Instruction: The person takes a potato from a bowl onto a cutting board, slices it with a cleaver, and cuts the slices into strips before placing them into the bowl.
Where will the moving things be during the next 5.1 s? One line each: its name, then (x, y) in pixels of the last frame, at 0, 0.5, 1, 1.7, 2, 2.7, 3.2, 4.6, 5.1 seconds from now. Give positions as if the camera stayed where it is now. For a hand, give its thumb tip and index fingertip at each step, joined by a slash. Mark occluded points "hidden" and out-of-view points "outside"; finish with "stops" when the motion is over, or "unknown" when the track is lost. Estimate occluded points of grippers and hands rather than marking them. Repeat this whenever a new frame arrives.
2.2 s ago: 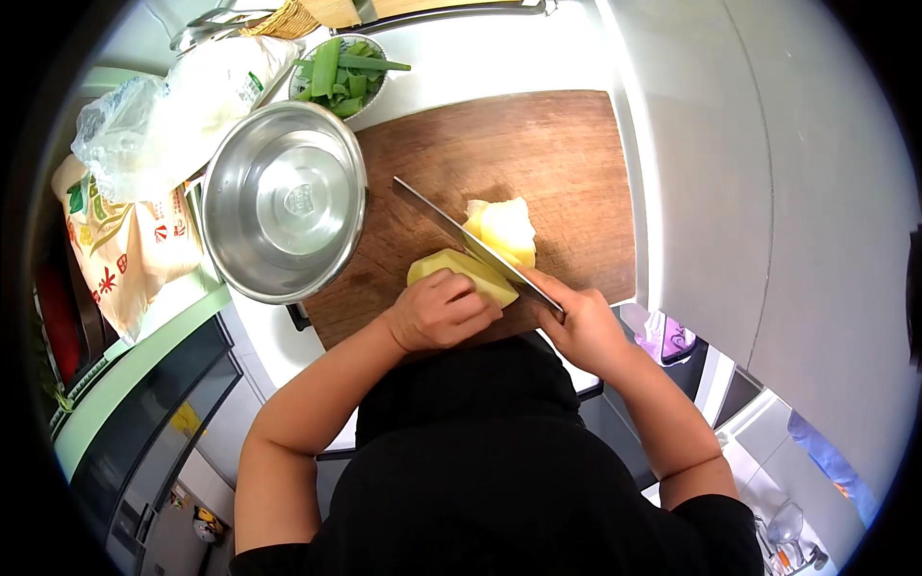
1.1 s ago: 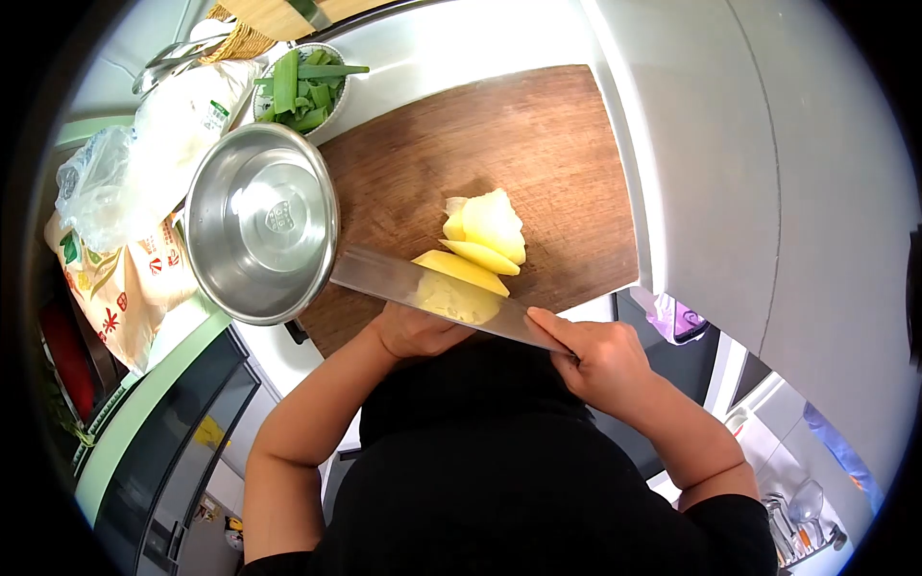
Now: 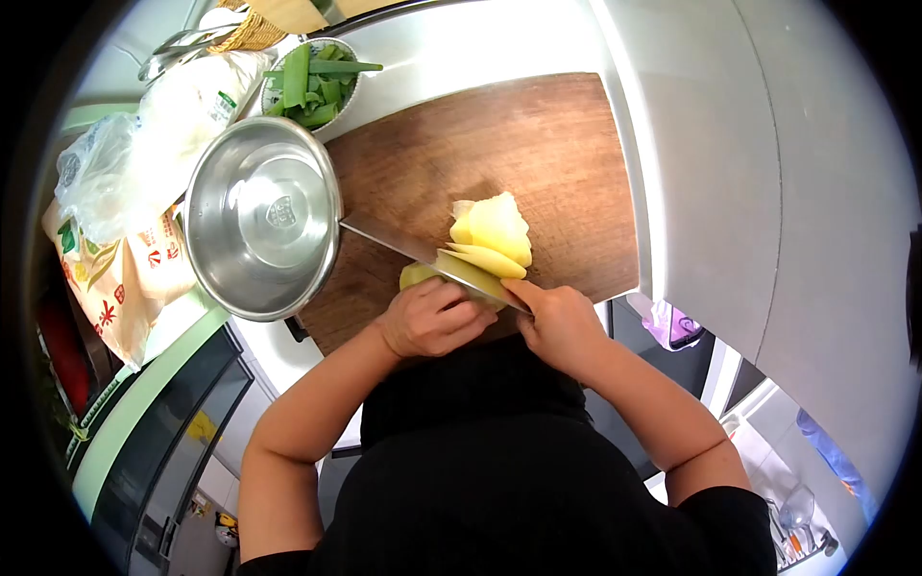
steel cleaver: (435, 262) (449, 295) (450, 303) (462, 302) (445, 282) (445, 294) (446, 297) stops
right hand: (520, 314)/(507, 282) (554, 353)/(531, 316) (564, 364)/(535, 321) (556, 358)/(541, 320) (538, 337)/(525, 301) (545, 352)/(529, 311) (559, 359)/(534, 319) (548, 361)/(534, 321) (544, 358)/(533, 318)

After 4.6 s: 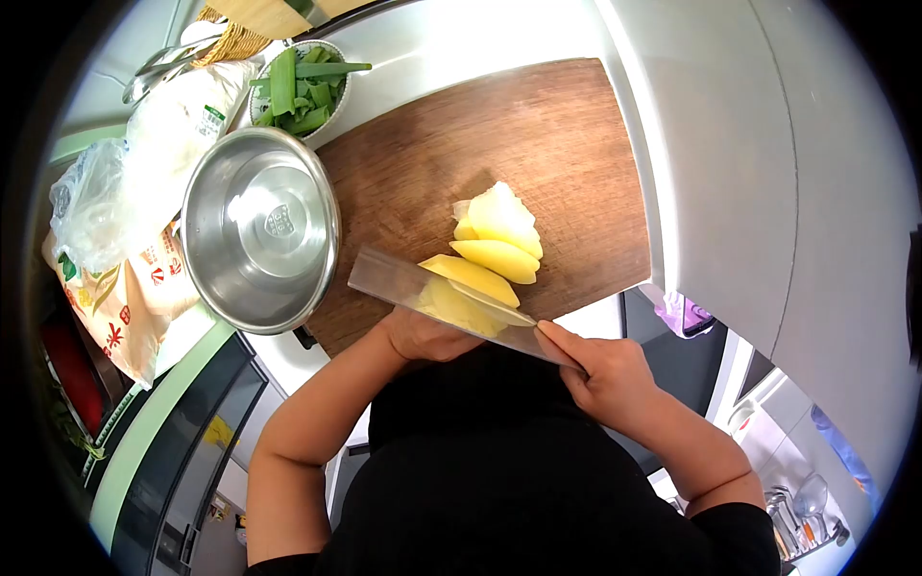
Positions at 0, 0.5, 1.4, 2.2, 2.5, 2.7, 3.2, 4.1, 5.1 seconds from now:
steel cleaver: (458, 305) (459, 303) (443, 272) (447, 316) (457, 316) (461, 313) (468, 317) (443, 279) (445, 313)
peeled potato: (467, 287) (466, 286) (444, 291) (459, 288) stops
left hand: (488, 326)/(507, 308) (483, 326)/(501, 305) (485, 329)/(495, 319) (481, 337)/(494, 297) (481, 333)/(493, 297) (479, 330)/(494, 299) (477, 327)/(495, 297) (471, 323)/(488, 313) (475, 335)/(494, 301)
right hand: (559, 363)/(543, 323) (555, 358)/(542, 319) (532, 325)/(517, 269) (551, 372)/(537, 331) (561, 373)/(543, 332) (560, 371)/(545, 332) (566, 375)/(552, 333) (534, 338)/(515, 300) (548, 370)/(529, 327)

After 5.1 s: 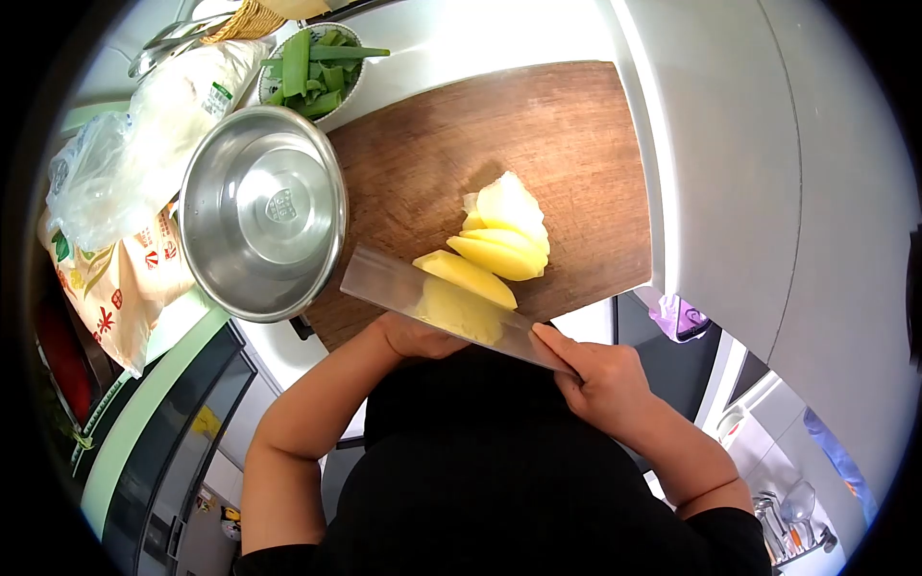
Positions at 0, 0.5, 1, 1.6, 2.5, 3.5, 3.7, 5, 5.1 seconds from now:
steel cleaver: (452, 307) (469, 309) (446, 276) (450, 306) (470, 315) (456, 283) (457, 305) (466, 309) (473, 313)
left hand: (478, 331)/(499, 297) (481, 323)/(495, 300) (477, 319)/(493, 308) (481, 329)/(499, 307) (480, 329)/(497, 302) (477, 323)/(492, 311) (485, 330)/(501, 305) (464, 319)/(477, 295) (463, 319)/(476, 295)
right hand: (554, 367)/(538, 324) (561, 371)/(547, 328) (530, 334)/(517, 293) (552, 367)/(534, 325) (568, 381)/(548, 338) (538, 340)/(527, 303) (559, 367)/(545, 328) (556, 370)/(547, 329) (559, 377)/(549, 333)

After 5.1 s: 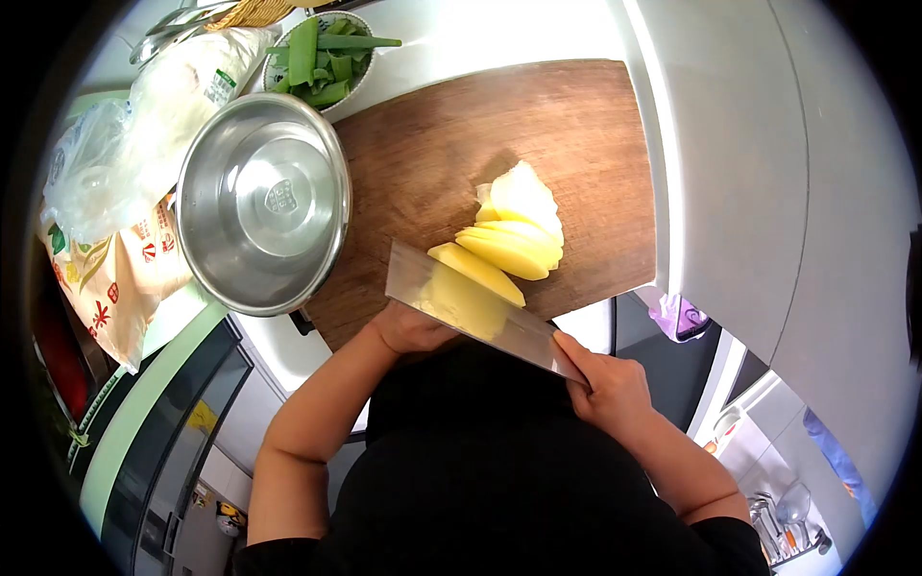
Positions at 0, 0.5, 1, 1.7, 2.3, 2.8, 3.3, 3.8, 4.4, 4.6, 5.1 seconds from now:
steel cleaver: (480, 310) (470, 291) (455, 260) (459, 298) (477, 302) (464, 287) (483, 281) (461, 304) stops
left hand: (468, 316)/(482, 291) (467, 318)/(481, 302) (465, 312)/(489, 299) (455, 315)/(464, 303) (456, 312)/(464, 303) (456, 311)/(469, 300) (461, 314)/(478, 299) (457, 317)/(464, 298) stops
right hand: (565, 375)/(557, 331) (561, 363)/(551, 321) (535, 321)/(523, 288) (560, 366)/(540, 323) (565, 375)/(548, 329) (556, 360)/(534, 311) (557, 357)/(543, 316) (558, 371)/(544, 323) stops

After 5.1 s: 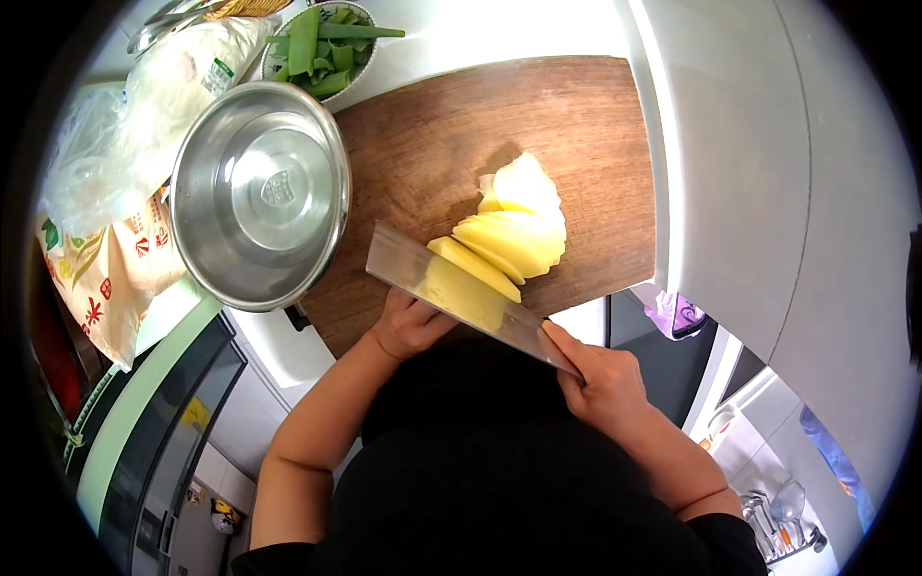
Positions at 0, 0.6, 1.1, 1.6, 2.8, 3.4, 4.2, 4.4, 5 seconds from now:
steel cleaver: (464, 295) (479, 295) (443, 254) (456, 292) (482, 302) (468, 282) (560, 221) (558, 226) (577, 245)
left hand: (453, 311)/(461, 295) (456, 306)/(466, 298) (462, 308)/(480, 292) (449, 309)/(460, 296) (452, 308)/(461, 300) (453, 307)/(467, 297) (457, 299)/(462, 282) (436, 237)/(429, 203) (438, 281)/(424, 232)
right hand: (559, 368)/(548, 319) (562, 367)/(549, 323) (523, 319)/(511, 282) (556, 362)/(537, 317) (565, 377)/(552, 330) (549, 358)/(536, 315) (568, 330)/(568, 328) (568, 336)/(567, 331) (572, 350)/(573, 344)

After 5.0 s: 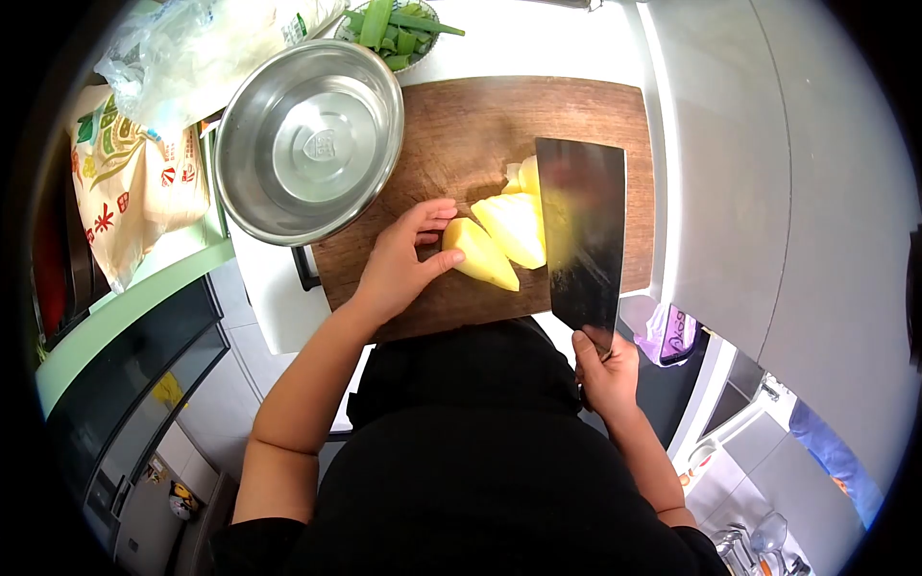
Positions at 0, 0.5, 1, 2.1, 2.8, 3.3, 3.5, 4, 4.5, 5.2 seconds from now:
steel cleaver: (585, 238) (525, 257) (465, 272) (527, 248) (505, 275) (489, 293) (481, 282) (481, 244) (538, 241) (475, 310)
peeled potato: (478, 253) (481, 253) (480, 256) (449, 272) (446, 259) (448, 258) (446, 256) (450, 281) (440, 290) (443, 279)
left hand: (458, 249)/(451, 204) (463, 285)/(478, 271) (446, 288)/(459, 275) (431, 292)/(444, 283) (436, 293)/(454, 269) (437, 290)/(455, 269) (435, 288)/(452, 268) (442, 308)/(455, 297) (431, 313)/(424, 297) (437, 307)/(438, 289)
right hand: (573, 335)/(574, 332) (563, 343)/(562, 306) (545, 350)/(538, 307) (566, 342)/(560, 309) unknown

